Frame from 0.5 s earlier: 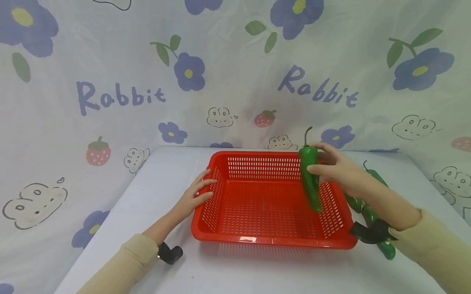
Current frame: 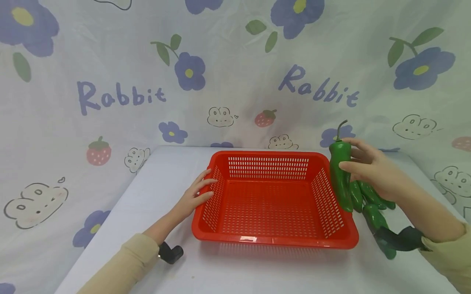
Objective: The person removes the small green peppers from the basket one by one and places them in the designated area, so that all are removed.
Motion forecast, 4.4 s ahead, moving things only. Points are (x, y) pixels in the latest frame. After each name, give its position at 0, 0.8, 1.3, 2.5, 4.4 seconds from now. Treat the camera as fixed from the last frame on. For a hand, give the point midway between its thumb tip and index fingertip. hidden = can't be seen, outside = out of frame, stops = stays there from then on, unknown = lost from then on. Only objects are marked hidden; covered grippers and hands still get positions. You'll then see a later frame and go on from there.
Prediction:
green pepper: (341, 173) (390, 185) (399, 198) (401, 228) hidden
right hand: (333, 154) (382, 166) (387, 177) (391, 205) unknown

